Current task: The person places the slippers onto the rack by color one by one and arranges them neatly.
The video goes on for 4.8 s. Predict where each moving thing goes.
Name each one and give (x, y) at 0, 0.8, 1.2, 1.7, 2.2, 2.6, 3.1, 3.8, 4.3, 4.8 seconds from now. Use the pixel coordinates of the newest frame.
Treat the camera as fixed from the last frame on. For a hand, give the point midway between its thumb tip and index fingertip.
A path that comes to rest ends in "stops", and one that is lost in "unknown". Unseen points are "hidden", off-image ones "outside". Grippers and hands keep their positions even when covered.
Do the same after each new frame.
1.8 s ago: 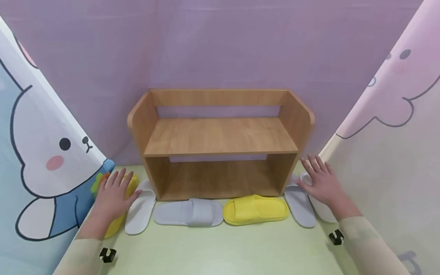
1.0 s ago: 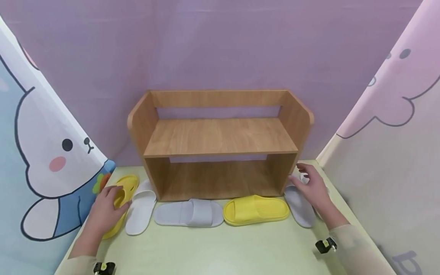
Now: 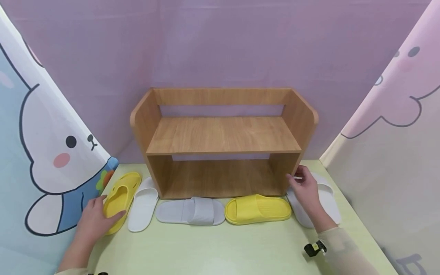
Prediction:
yellow slipper: (122, 200) (122, 199) (122, 198) (122, 195) (114, 183) (113, 175) (111, 163) (108, 147) (110, 133) (104, 123)
left hand: (112, 204) (112, 211) (113, 212) (110, 210) (103, 198) (101, 190) (102, 180) (99, 164) (102, 151) (99, 144)

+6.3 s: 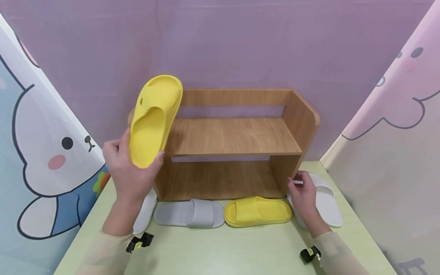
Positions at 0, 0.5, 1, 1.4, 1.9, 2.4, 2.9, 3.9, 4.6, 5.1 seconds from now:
yellow slipper: (155, 121) (166, 121) (169, 128) (170, 131) (170, 133) (171, 133) (171, 133) (170, 135) stops
left hand: (145, 141) (157, 138) (161, 142) (163, 145) (163, 147) (164, 144) (165, 143) (164, 145) (149, 162) (146, 168)

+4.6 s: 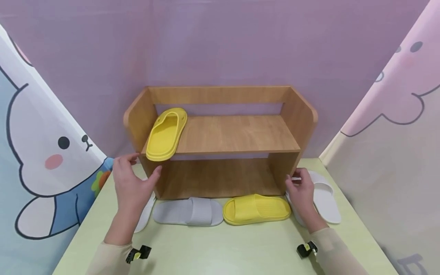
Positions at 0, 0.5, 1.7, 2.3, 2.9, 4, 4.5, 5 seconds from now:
left hand: (146, 161) (143, 167) (150, 176) stops
right hand: (289, 174) (289, 175) (288, 175) (289, 174) (277, 191) (267, 210) stops

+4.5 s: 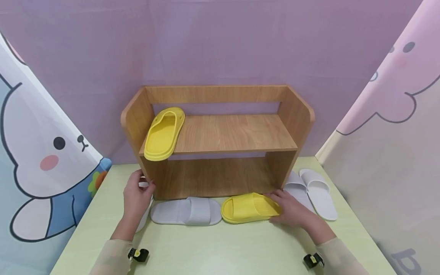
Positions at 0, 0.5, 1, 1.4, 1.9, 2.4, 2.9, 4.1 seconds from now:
yellow slipper: (252, 208) (252, 205) (252, 203) (253, 196) (250, 186) (245, 180) (235, 168) (223, 131)
right hand: (266, 208) (266, 207) (267, 204) (270, 199) (267, 191) (264, 186) (257, 176) (238, 137)

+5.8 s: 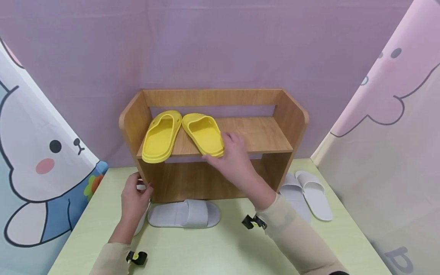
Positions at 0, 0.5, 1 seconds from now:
yellow slipper: (203, 134) (198, 136) (193, 134)
right hand: (209, 146) (197, 153) (189, 151)

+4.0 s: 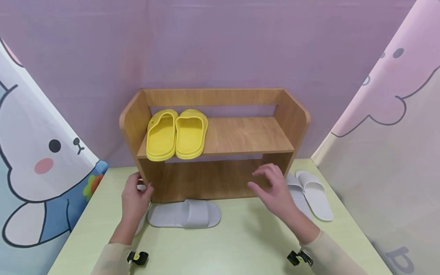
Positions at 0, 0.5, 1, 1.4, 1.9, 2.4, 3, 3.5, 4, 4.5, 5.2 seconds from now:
white slipper: (315, 195) (315, 195) (315, 195) (315, 195) (315, 195) (315, 195) (314, 194) (314, 193) (314, 191) (314, 191) (319, 177)
right hand: (250, 181) (267, 186) (282, 189) (294, 191) (296, 196) (308, 198) (318, 201) (320, 204) (321, 205) (319, 206) (323, 194)

